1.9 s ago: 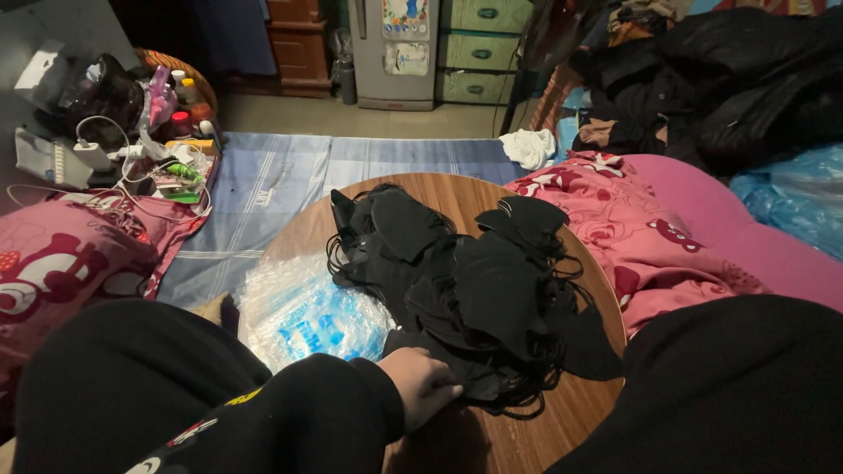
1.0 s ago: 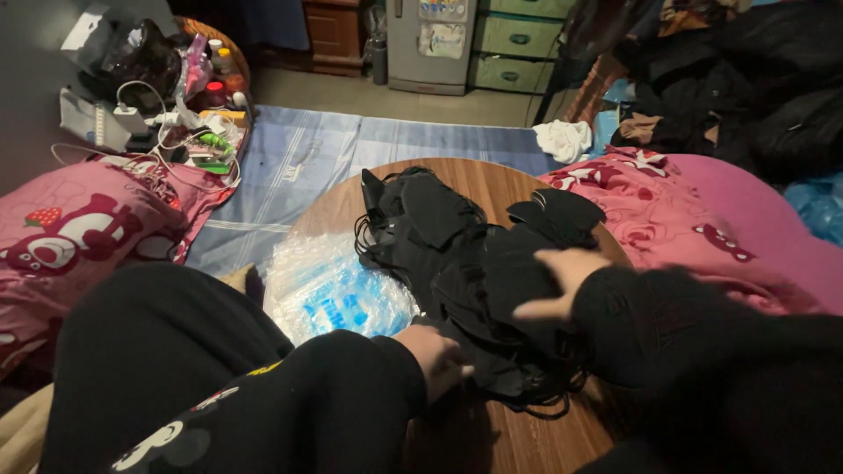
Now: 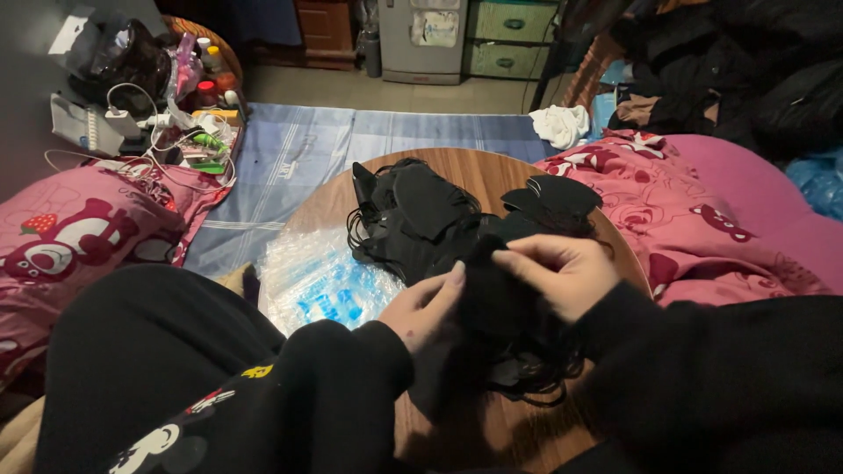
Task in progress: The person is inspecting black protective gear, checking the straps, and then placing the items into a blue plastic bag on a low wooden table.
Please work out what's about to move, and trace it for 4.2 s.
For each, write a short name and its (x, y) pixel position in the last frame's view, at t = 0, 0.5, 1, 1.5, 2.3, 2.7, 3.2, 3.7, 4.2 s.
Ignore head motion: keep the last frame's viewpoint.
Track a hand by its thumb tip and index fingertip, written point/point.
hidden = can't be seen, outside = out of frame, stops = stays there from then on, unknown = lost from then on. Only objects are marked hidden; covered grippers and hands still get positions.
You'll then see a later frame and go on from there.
stack of black face masks: (458, 323) (467, 317) (443, 284) (432, 282) (474, 306) (473, 307) (479, 307) (427, 275) (430, 275)
black face mask: (495, 290) (474, 314) hidden hidden hidden hidden hidden hidden hidden
black face mask: hidden (520, 259) (520, 259) (522, 276) (490, 295) (484, 299) (486, 302) hidden hidden
left hand: (476, 277)/(473, 281) (485, 296)/(481, 311) (438, 258)/(438, 278) (426, 251)/(423, 269) (492, 290)/(477, 298) (494, 295)/(483, 305) (484, 292)/(481, 311) (418, 252)/(416, 274) (428, 253)/(423, 270)
right hand: (501, 258)/(501, 251) (509, 276)/(515, 248) (510, 310)/(515, 267) (538, 248)/(529, 237) (498, 273)/(493, 256) (490, 281)/(488, 258) (494, 272)/(493, 263) (499, 303)/(522, 257) (510, 297)/(521, 262)

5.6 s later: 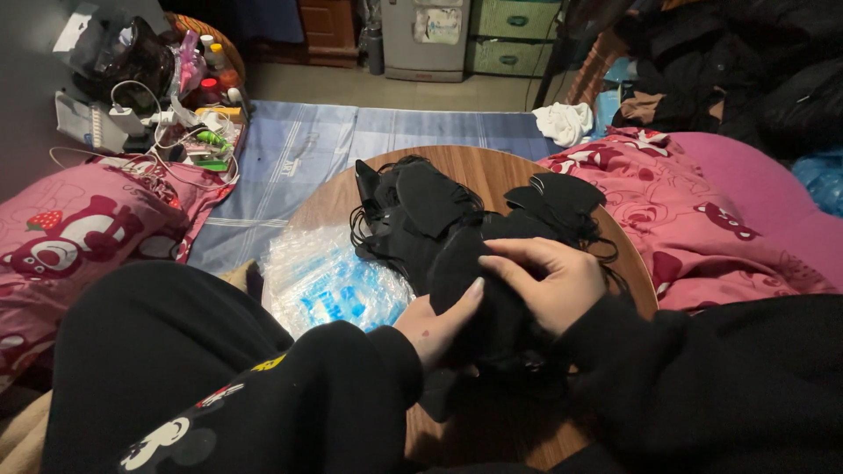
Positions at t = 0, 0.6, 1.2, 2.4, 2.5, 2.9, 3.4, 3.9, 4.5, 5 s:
stack of black face masks: (474, 300) (473, 299) (473, 318) (428, 271) (428, 271) (427, 272) (430, 276) (444, 286) (472, 300) (472, 299)
black face mask: hidden hidden hidden (521, 256) (521, 256) (519, 267) (533, 243) (497, 272) (477, 295) (477, 294)
left hand: (493, 284)/(480, 303) (482, 284)/(476, 307) (485, 324)/(479, 323) (413, 243)/(419, 271) (414, 244)/(420, 273) (410, 243)/(417, 271) (419, 251)/(420, 280) (471, 270)/(463, 294) (498, 287)/(485, 305) (498, 287)/(490, 304)
right hand: (491, 261)/(490, 244) (491, 265)/(484, 247) (473, 270)/(465, 242) (508, 305)/(523, 256) (511, 306)/(521, 257) (523, 277)/(521, 268) (566, 211)/(579, 207) (512, 251)/(524, 228) (479, 273)/(480, 245) (479, 276)/(478, 250)

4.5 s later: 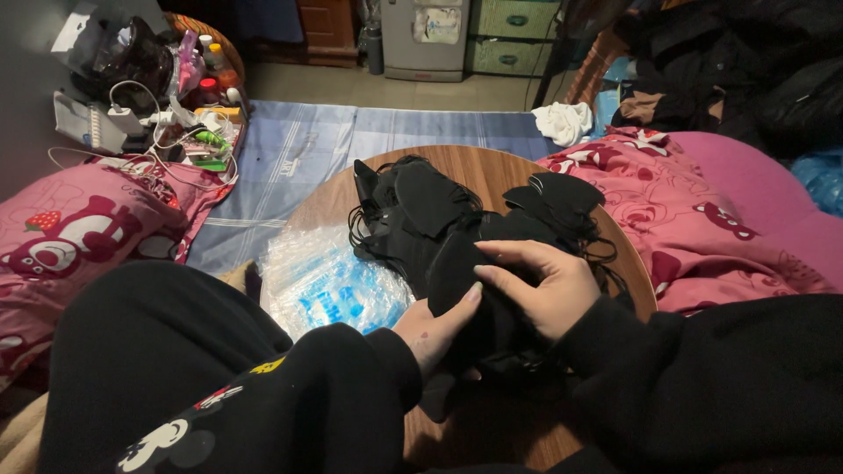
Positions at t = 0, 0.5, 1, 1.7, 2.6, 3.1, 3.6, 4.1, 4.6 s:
stack of black face masks: (472, 300) (472, 300) (472, 317) (470, 312) (422, 261) (423, 262) (427, 270) (442, 283) (471, 298)
black face mask: hidden hidden hidden hidden (520, 255) (520, 262) (529, 226) (488, 273) (476, 294)
left hand: (498, 287)/(485, 305) (497, 288)/(490, 304) (477, 314)/(474, 319) (472, 295)/(468, 319) (403, 235)/(411, 259) (405, 238)/(413, 259) (419, 242)/(429, 276) (450, 264)/(466, 282) (500, 283)/(484, 291)
right hand: (478, 273)/(479, 245) (479, 277)/(478, 250) (464, 287)/(460, 227) (469, 288)/(471, 224) (506, 301)/(521, 249) (527, 264)/(527, 259) (575, 199)/(573, 201) (502, 246)/(505, 226) (485, 258)/(477, 241)

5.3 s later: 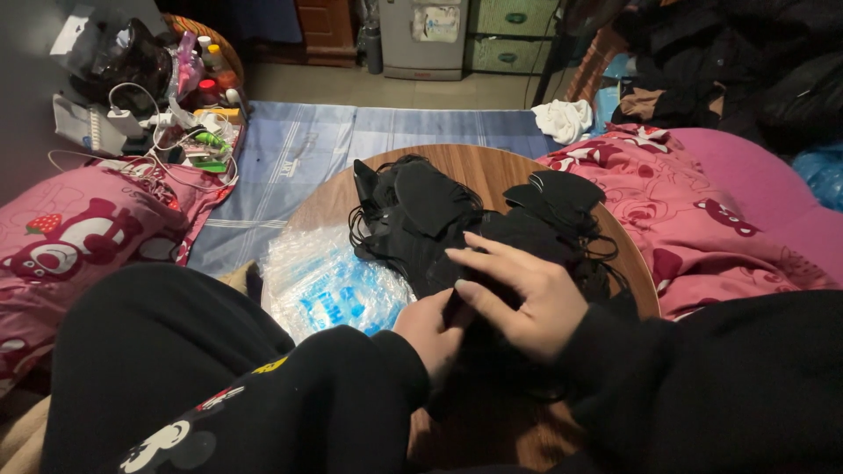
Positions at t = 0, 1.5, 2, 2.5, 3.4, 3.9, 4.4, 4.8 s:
stack of black face masks: (469, 316) (416, 260) (416, 261) (429, 273) (465, 294) (469, 296) (467, 315) (466, 318)
black face mask: hidden (520, 252) (516, 253) (528, 232) (473, 289) (474, 292) hidden hidden
left hand: (471, 314)/(468, 318) (406, 234)/(413, 266) (402, 239)/(407, 266) (424, 245)/(419, 278) (495, 276)/(477, 294) (495, 281)/(480, 300) (478, 322)/(470, 324) (475, 322)/(468, 328)
right hand: (464, 282)/(453, 246) (500, 292)/(518, 243) (518, 279)/(518, 260) (568, 204)/(581, 200) (484, 257)/(480, 243) (487, 262)/(483, 249) (461, 281)/(453, 244) (461, 289)/(448, 268)

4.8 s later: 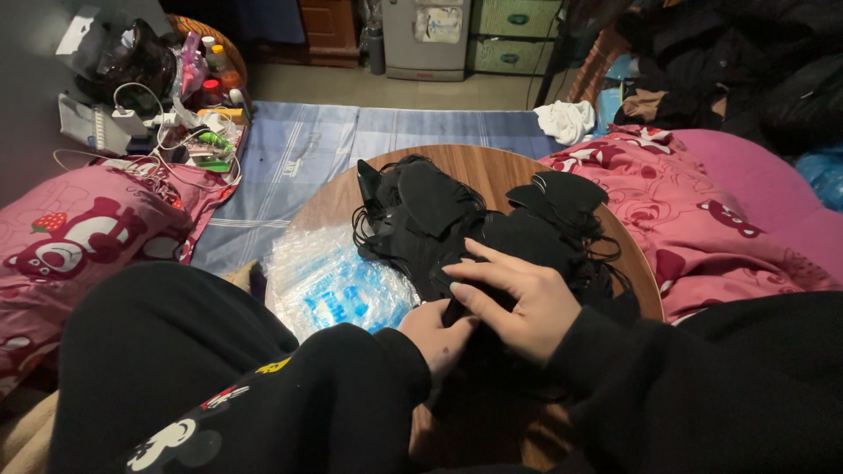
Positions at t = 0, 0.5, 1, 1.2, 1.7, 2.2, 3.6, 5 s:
stack of black face masks: (468, 319) (459, 284) (422, 260) (422, 260) (422, 261) (426, 269) (467, 295) (445, 265)
black face mask: hidden hidden (520, 253) (520, 253) (517, 258) (495, 250) (473, 290) hidden
left hand: (477, 323)/(469, 328) (462, 282)/(454, 302) (413, 238)/(412, 268) (414, 240)/(414, 270) (413, 239)/(412, 270) (446, 237)/(430, 280) (497, 283)/(479, 290) (429, 239)/(427, 272)
right hand: (463, 289)/(450, 269) (486, 273)/(485, 230) (508, 288)/(528, 243) (509, 292)/(524, 247) (540, 248)/(539, 235) (515, 235)/(531, 204) (478, 266)/(473, 237) (499, 259)/(505, 247)

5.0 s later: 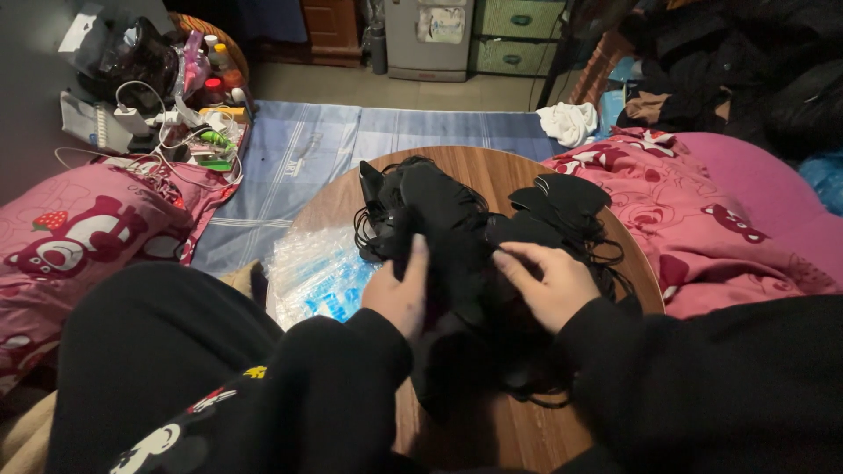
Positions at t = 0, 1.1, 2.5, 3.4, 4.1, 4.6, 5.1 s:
stack of black face masks: (445, 266) (439, 274) (470, 292) (470, 306) (449, 273) (423, 264) (424, 267)
black face mask: (524, 250) (513, 224) (476, 287) hidden hidden hidden hidden
left hand: (429, 239)/(427, 272) (419, 245)/(429, 270) (493, 276)/(474, 294) (488, 323)/(479, 323) (434, 241)/(430, 292) (426, 229)/(430, 287) (404, 244)/(433, 284)
right hand: (499, 260)/(505, 248) (538, 209)/(553, 199) (489, 253)/(484, 244) (463, 273)/(453, 249) (495, 258)/(504, 221) (506, 291)/(523, 250) (527, 261)/(529, 260)

